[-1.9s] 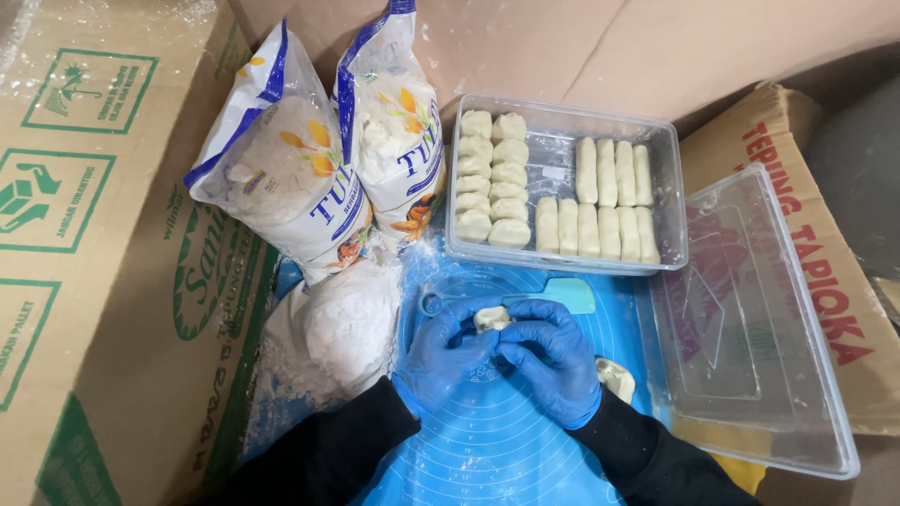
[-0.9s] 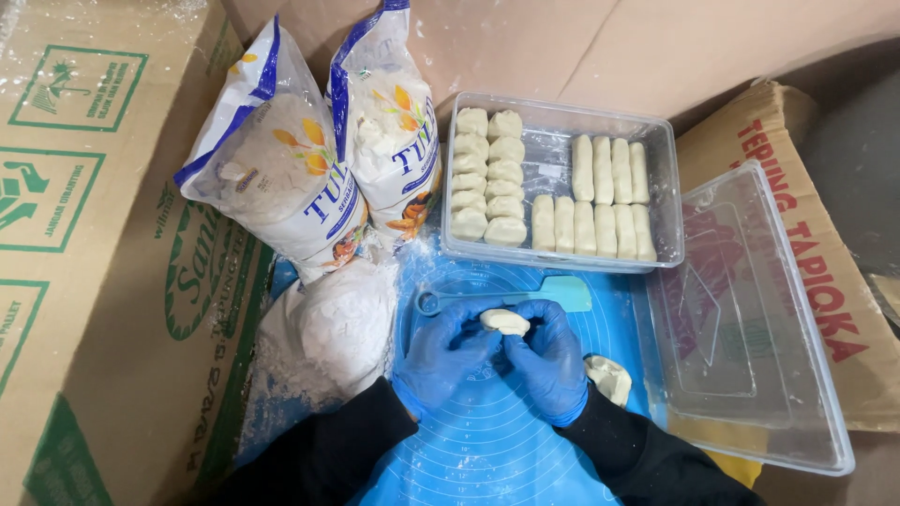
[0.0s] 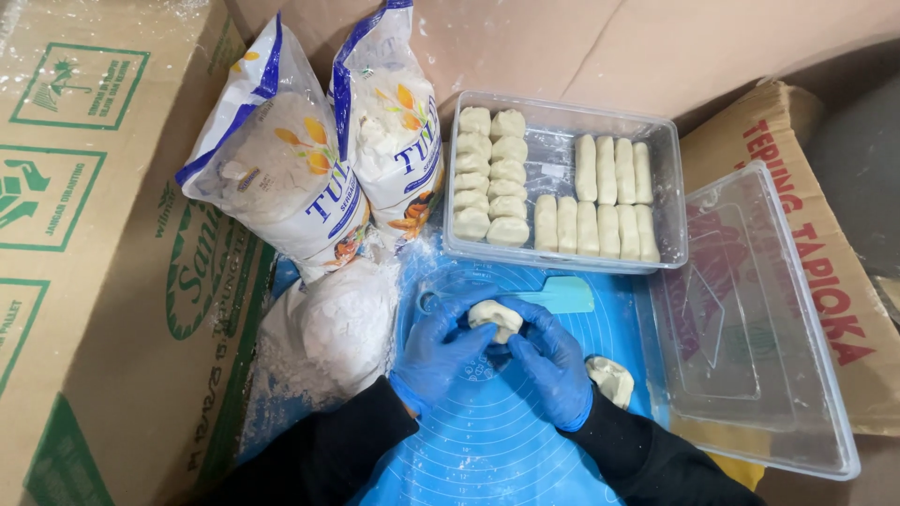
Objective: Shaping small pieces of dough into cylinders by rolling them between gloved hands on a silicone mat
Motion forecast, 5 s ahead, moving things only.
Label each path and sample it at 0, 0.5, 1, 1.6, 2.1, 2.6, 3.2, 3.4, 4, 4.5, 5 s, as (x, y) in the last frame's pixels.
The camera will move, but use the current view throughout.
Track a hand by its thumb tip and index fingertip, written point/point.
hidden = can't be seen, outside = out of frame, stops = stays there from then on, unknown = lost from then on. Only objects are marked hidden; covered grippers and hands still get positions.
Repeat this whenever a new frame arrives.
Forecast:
small piece of pale dough: (495, 319) (506, 318) (476, 309) (519, 329) (522, 350) (540, 377) (557, 379) (561, 374) (558, 368) (523, 345) (573, 395)
left hand: (492, 327)/(494, 296) (496, 341)/(501, 295) (478, 313)/(476, 283) (504, 347)/(512, 310) (530, 387)/(535, 379) (477, 315)/(486, 312) stops
right hand: (508, 339)/(501, 304) (501, 337)/(511, 300) (502, 354)/(493, 321) (513, 335)/(518, 306) (529, 327)/(513, 316) (533, 337)/(534, 362) (553, 308)/(555, 351) (563, 314)/(561, 357) (558, 308)/(552, 356) (541, 328)/(519, 337) (575, 317)/(579, 396)

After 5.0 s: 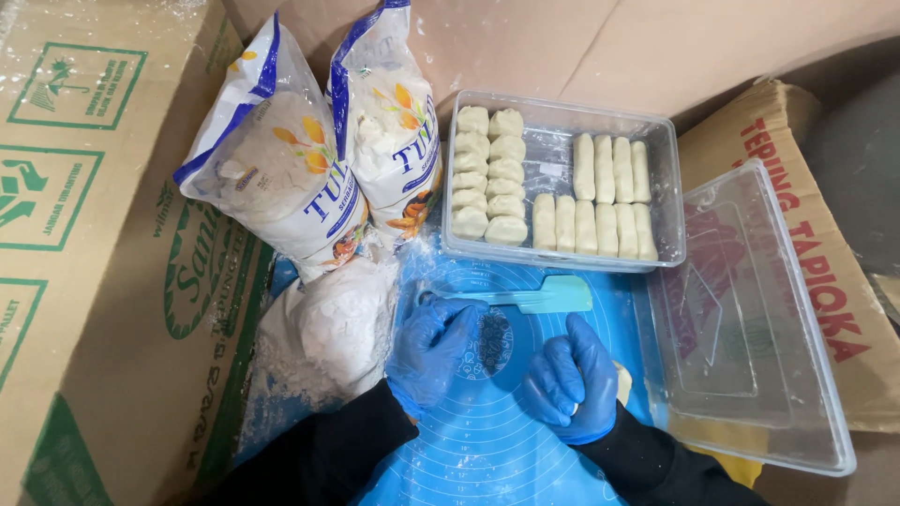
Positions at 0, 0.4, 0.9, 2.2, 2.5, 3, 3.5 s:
small piece of pale dough: (571, 394) (548, 334) (555, 372) (563, 376) (478, 314) (439, 325) (523, 417)
left hand: (475, 312)/(482, 313) (470, 312)/(479, 308) (473, 314)/(480, 311) (480, 321)/(486, 304) (495, 331)/(491, 290) (470, 306)/(469, 319) (504, 333)/(507, 348)
right hand: (573, 316)/(577, 394) (565, 307)/(517, 304) (566, 315)/(536, 370) (564, 314)/(550, 384) (558, 323)/(500, 302) (542, 342)/(523, 320) (496, 442)/(488, 357)

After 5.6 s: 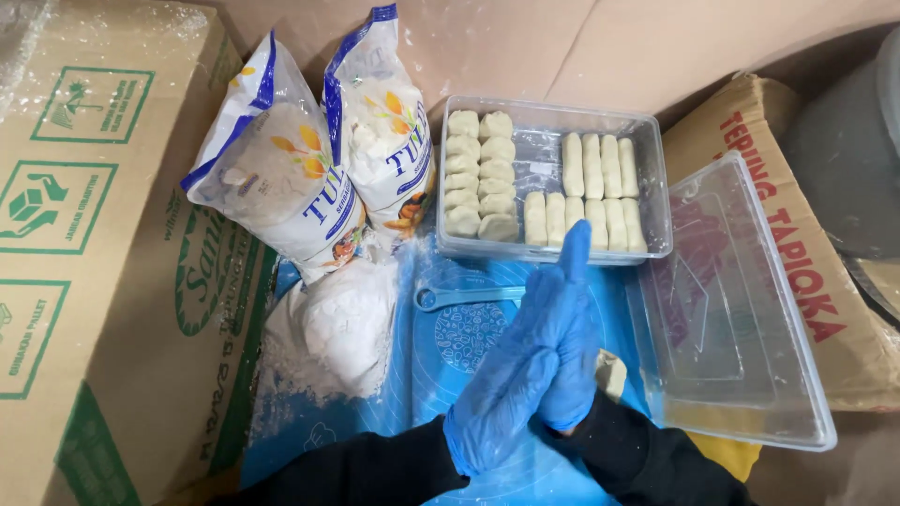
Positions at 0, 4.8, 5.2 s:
small piece of pale dough: hidden (505, 361) (510, 341)
left hand: (518, 329)/(554, 275) (480, 268)/(465, 218) (471, 319)/(480, 315)
right hand: (537, 329)/(539, 308) (505, 389)/(509, 329) (496, 346)/(492, 321)

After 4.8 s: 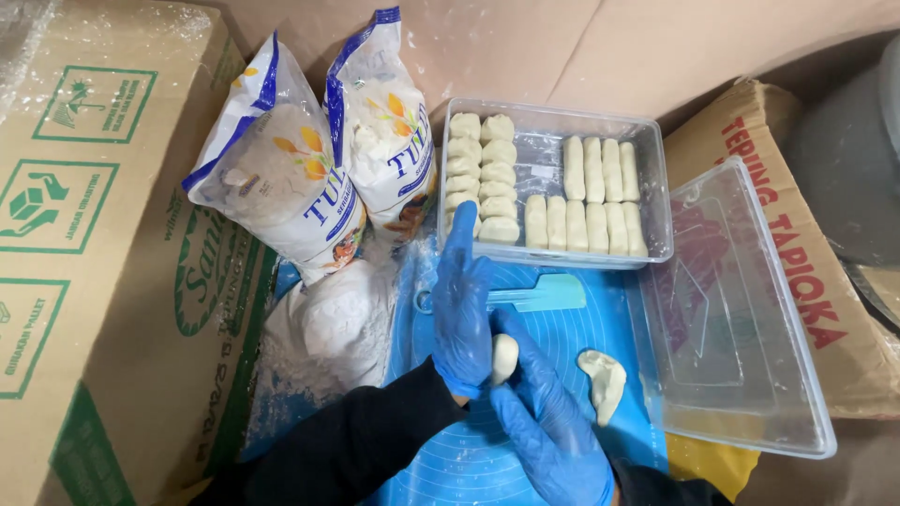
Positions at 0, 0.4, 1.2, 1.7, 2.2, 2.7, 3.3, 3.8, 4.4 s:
small piece of pale dough: (503, 358) (508, 338) hidden hidden (494, 331) (491, 349) (487, 368) (493, 345) (496, 342)
left hand: (479, 265)/(465, 214) (469, 315)/(478, 311) (440, 304)/(459, 296) (435, 304)/(456, 299) (437, 305)/(454, 299) (440, 303)/(456, 295) (476, 366)/(485, 332) (476, 312)/(460, 297) (467, 352)/(466, 309)
right hand: (502, 386)/(507, 326) (494, 343)/(490, 317) (463, 394)/(462, 308) (446, 440)/(440, 340) (465, 375)/(493, 294) (454, 409)/(450, 329) (488, 379)/(498, 343) (506, 357)/(509, 336) (523, 323)/(530, 283)

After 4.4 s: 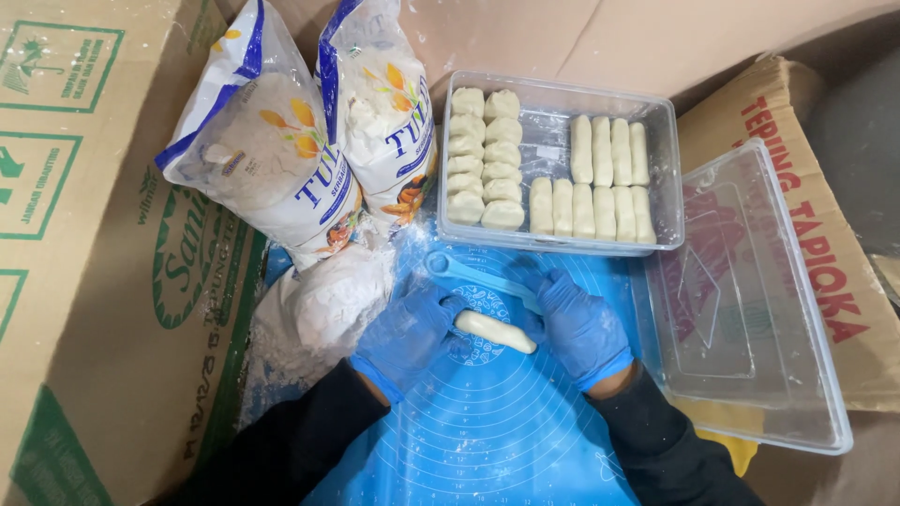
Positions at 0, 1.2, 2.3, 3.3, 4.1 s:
light blue silicone spatula: (506, 285) (683, 360) (524, 282) (539, 270) (539, 270)
left hand: (465, 341)/(465, 298) (467, 339)/(464, 310) (460, 303)/(451, 298) (472, 329)/(473, 304) (436, 276)/(432, 255)
right hand: (523, 313)/(532, 272) (619, 337)/(606, 352) (573, 350)/(579, 354) (521, 346)/(516, 319) (462, 354)/(461, 276)

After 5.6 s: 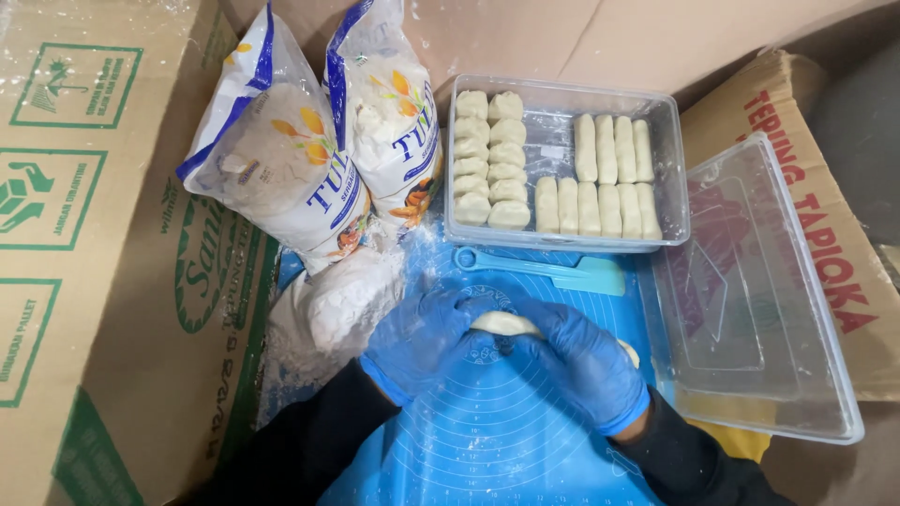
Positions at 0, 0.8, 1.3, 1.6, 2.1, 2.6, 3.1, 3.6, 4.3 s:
left hand: (490, 338)/(490, 299) (487, 293)/(471, 296) (482, 316)/(474, 287) (477, 321)/(472, 285) (474, 321)/(465, 287) (467, 309)/(473, 297) (479, 309)/(486, 290) (503, 324)/(492, 279) (478, 328)/(478, 292)
right hand: (515, 345)/(514, 310) (531, 315)/(520, 290) (532, 320)/(525, 295) (539, 321)/(536, 301) (536, 321)/(531, 302) (531, 321)/(523, 293) (515, 333)/(510, 287) (509, 334)/(500, 293) (534, 317)/(521, 290)

